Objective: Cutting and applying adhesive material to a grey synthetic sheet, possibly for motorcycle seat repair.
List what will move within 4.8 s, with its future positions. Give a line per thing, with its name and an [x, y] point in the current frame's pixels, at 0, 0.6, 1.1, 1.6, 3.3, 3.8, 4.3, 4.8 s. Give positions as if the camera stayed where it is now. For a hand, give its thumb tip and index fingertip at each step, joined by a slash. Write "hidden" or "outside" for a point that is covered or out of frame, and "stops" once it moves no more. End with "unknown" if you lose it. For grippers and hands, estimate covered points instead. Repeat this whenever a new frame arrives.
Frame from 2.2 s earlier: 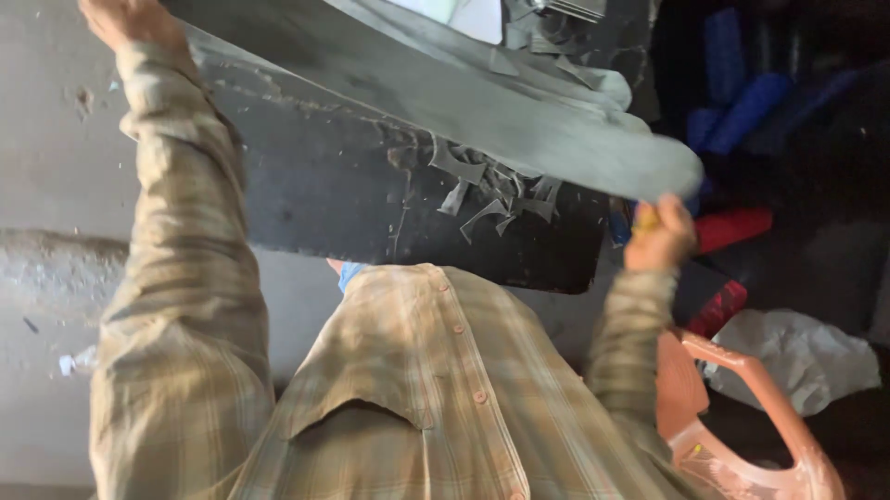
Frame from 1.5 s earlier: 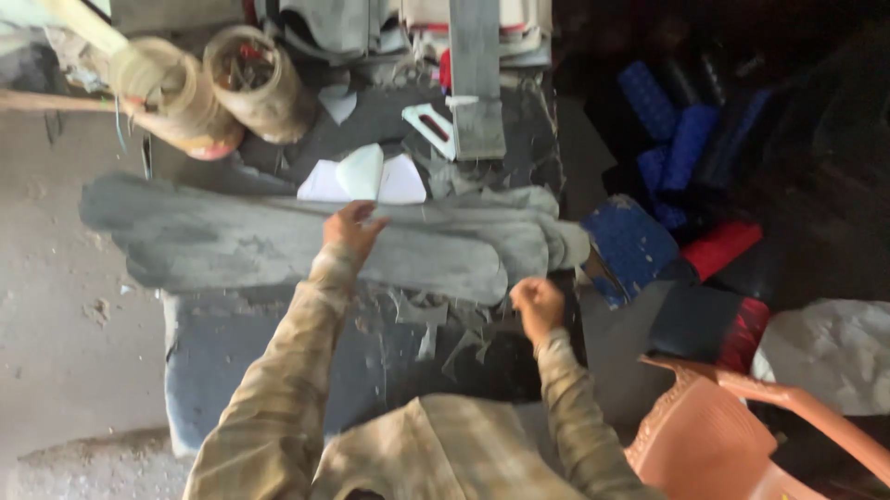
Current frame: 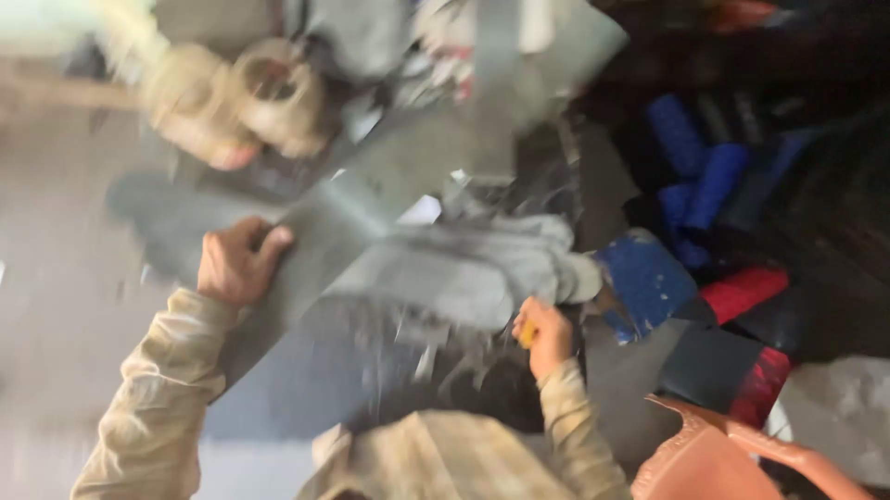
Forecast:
long grey synthetic strip: [382, 187] [293, 425] [244, 388] [248, 416] hidden hidden [222, 376] [223, 361]
blade with yellow handle: [527, 333] [407, 341] [330, 339] [345, 356] hidden hidden [330, 298] [342, 307]
left hand: [297, 236]/[278, 239] outside/[191, 492] [150, 380]/[99, 381] [287, 340]/[216, 377] unknown
right hand: [538, 308]/[527, 315] [398, 362]/[400, 333] [325, 374]/[325, 343] [337, 344]/[336, 329] [331, 320]/[326, 321] [328, 312]/[324, 307] [331, 303]/[332, 303] [341, 307]/[345, 313]

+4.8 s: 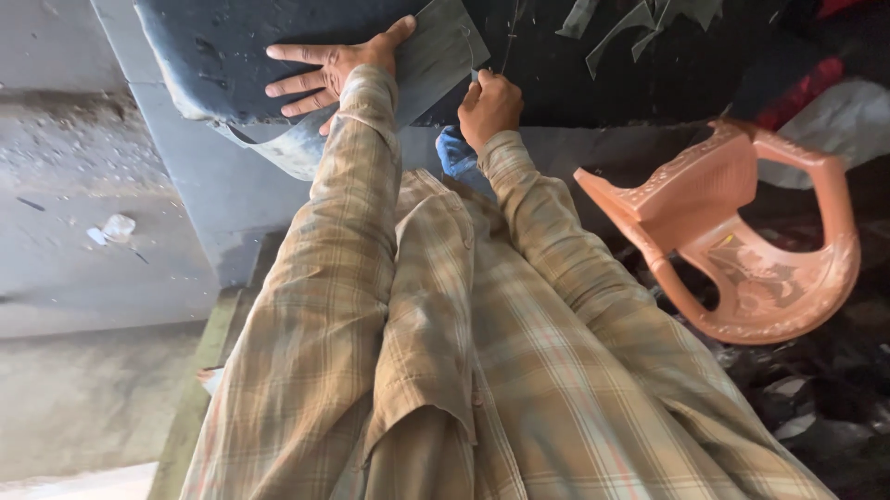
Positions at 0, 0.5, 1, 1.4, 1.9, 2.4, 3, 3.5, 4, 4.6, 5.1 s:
long grey synthetic strip: [317, 136] [329, 131] [391, 122] [445, 124] [451, 136] [458, 131] [475, 156] [474, 182] [473, 178] [457, 175] [460, 184]
blade with yellow handle: [476, 79] [484, 109] [506, 97] [559, 46] hidden hidden hidden [541, 59] stops
left hand: [408, 16]/[265, 54] [414, 15]/[272, 56] [428, 57]/[324, 27] [454, 72]/[432, 86] [447, 66]/[438, 74] [448, 93]/[447, 95] [478, 149]/[491, 124] [469, 182]/[482, 169] [477, 191]/[461, 145] [450, 172]/[462, 151] [457, 188]/[457, 169]
right hand: [474, 80]/[478, 90] [487, 87]/[489, 92] [499, 63]/[497, 66] [569, 28]/[572, 12] [489, 107]/[598, 32] [467, 126]/[545, 47] [502, 142]/[570, 81] [482, 201]/[529, 161] [484, 200]/[508, 188] [461, 195]/[498, 132] [471, 200]/[489, 162]

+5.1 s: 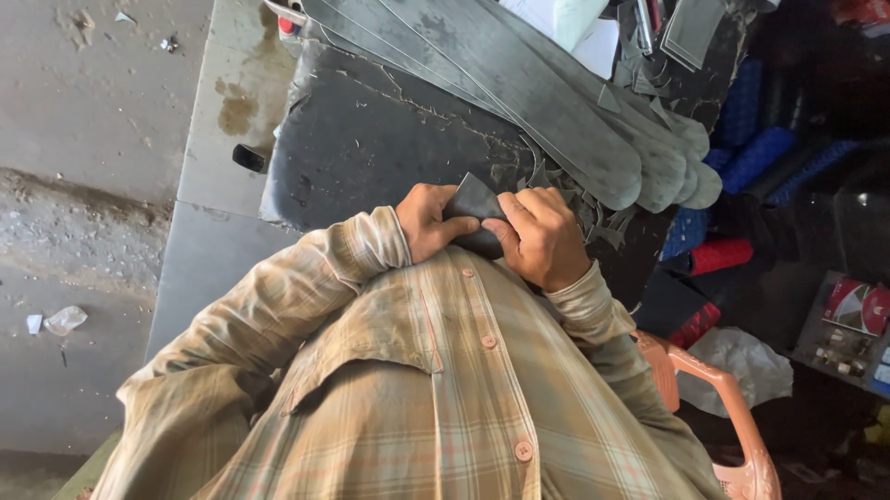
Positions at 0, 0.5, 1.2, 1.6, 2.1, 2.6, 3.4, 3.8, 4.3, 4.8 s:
long grey synthetic strip: [476, 219] [479, 214] [484, 217] [490, 214] [496, 222] [510, 227] [497, 234] [507, 237] [534, 225] [533, 229]
left hand: [471, 227]/[471, 219] [483, 222]/[479, 215] [486, 231]/[481, 222] [489, 214]/[470, 214] [494, 226]/[471, 223] [498, 227]/[470, 221] [494, 238]/[479, 224] [497, 239]/[480, 220] [511, 231]/[480, 225] [509, 232]/[482, 227]
right hand: [485, 221]/[499, 198] [497, 216]/[496, 176] [481, 220]/[484, 197] [491, 197]/[494, 154] [489, 209]/[488, 187] [493, 182]/[499, 181] [486, 214]/[491, 206] [495, 212]/[501, 205] [498, 190]/[514, 187] [508, 185]/[512, 192]

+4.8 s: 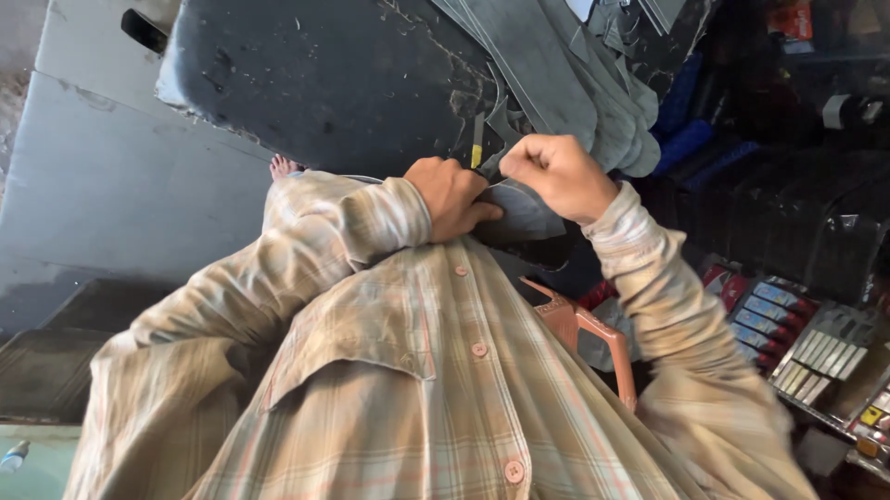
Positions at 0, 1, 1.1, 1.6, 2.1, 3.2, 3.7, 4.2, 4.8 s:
long grey synthetic strip: [521, 217] [502, 212] [506, 211] [512, 224] [492, 218] [488, 199] [486, 206] [479, 205] [465, 187]
left hand: [496, 216]/[465, 203] [483, 210]/[457, 197] [493, 214]/[491, 205] [507, 220]/[546, 185] [482, 197]/[498, 180] [497, 192]/[530, 151] [499, 190]/[504, 175] [538, 178]/[504, 170] [511, 139]/[489, 124]
right hand: [505, 166]/[507, 174] [533, 212]/[572, 190] [519, 213]/[566, 185] [505, 221]/[520, 226] [496, 202]/[501, 195] [498, 179]/[521, 155] [495, 179]/[498, 176] [484, 183]/[489, 183] [499, 161]/[499, 158]

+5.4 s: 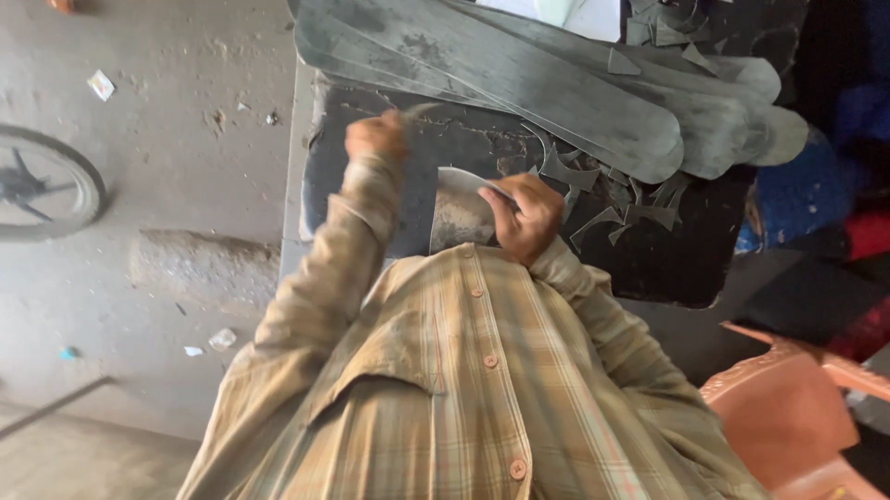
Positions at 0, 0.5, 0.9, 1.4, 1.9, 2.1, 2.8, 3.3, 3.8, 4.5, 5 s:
long grey synthetic strip: [463, 218] [459, 189] [454, 188] [357, 228] [364, 241] [357, 244] [429, 203] [473, 257] [462, 264] [480, 287] [484, 277]
blade with yellow handle: [537, 169] [531, 164] [527, 160] [554, 133] [473, 137] [563, 107] [569, 162] [621, 196] [615, 151] [694, 220] [655, 234]
small curved grey offcut: [417, 111] [374, 102] stops
left hand: [387, 111]/[386, 137] [453, 157]/[444, 180] [448, 150]/[426, 174] [445, 172]/[423, 183] [465, 175]/[443, 189] [456, 186]/[447, 200] [449, 137]/[436, 147] [505, 194]/[481, 201] [483, 198]/[470, 199] [498, 241]/[473, 227] [504, 229]/[444, 231]
right hand: [485, 189]/[491, 187] [517, 137]/[515, 135] [520, 170]/[535, 167] [551, 139]/[538, 141] [492, 139]/[480, 166] [571, 109]/[553, 122] [572, 170]/[554, 181] [623, 188]/[604, 204] [600, 146]/[593, 167] [691, 199]/[660, 236] [652, 208]/[631, 197]

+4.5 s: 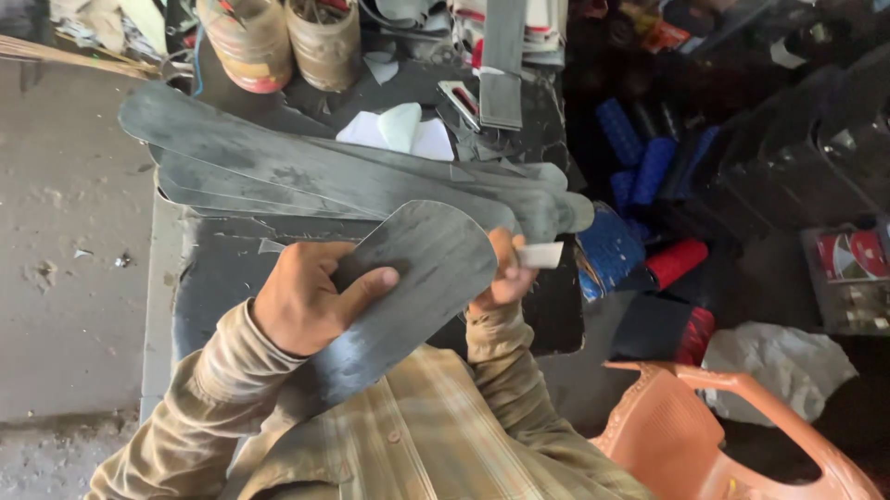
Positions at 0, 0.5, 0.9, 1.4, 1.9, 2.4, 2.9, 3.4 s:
long grey synthetic strip: [382, 322] [384, 313] [423, 379] [408, 271] [488, 251] [412, 294] [369, 286] [309, 227]
blade with yellow handle: [531, 257] [511, 274] [570, 150] [492, 206] [693, 235] [621, 402] [537, 426] [508, 364]
left hand: [391, 278]/[369, 275] [394, 269]/[346, 281] [444, 331]/[440, 325] [430, 222]/[392, 216] [353, 311]/[341, 324] [290, 237]/[284, 252] [273, 202]/[278, 213] [302, 198]/[284, 196]
right hand: [523, 240]/[512, 271] [504, 254]/[487, 248] [550, 169]/[548, 180] [501, 222]/[500, 239] [692, 228]/[671, 217] [622, 391]/[619, 387] [550, 412]/[542, 411] [513, 354]/[505, 352]

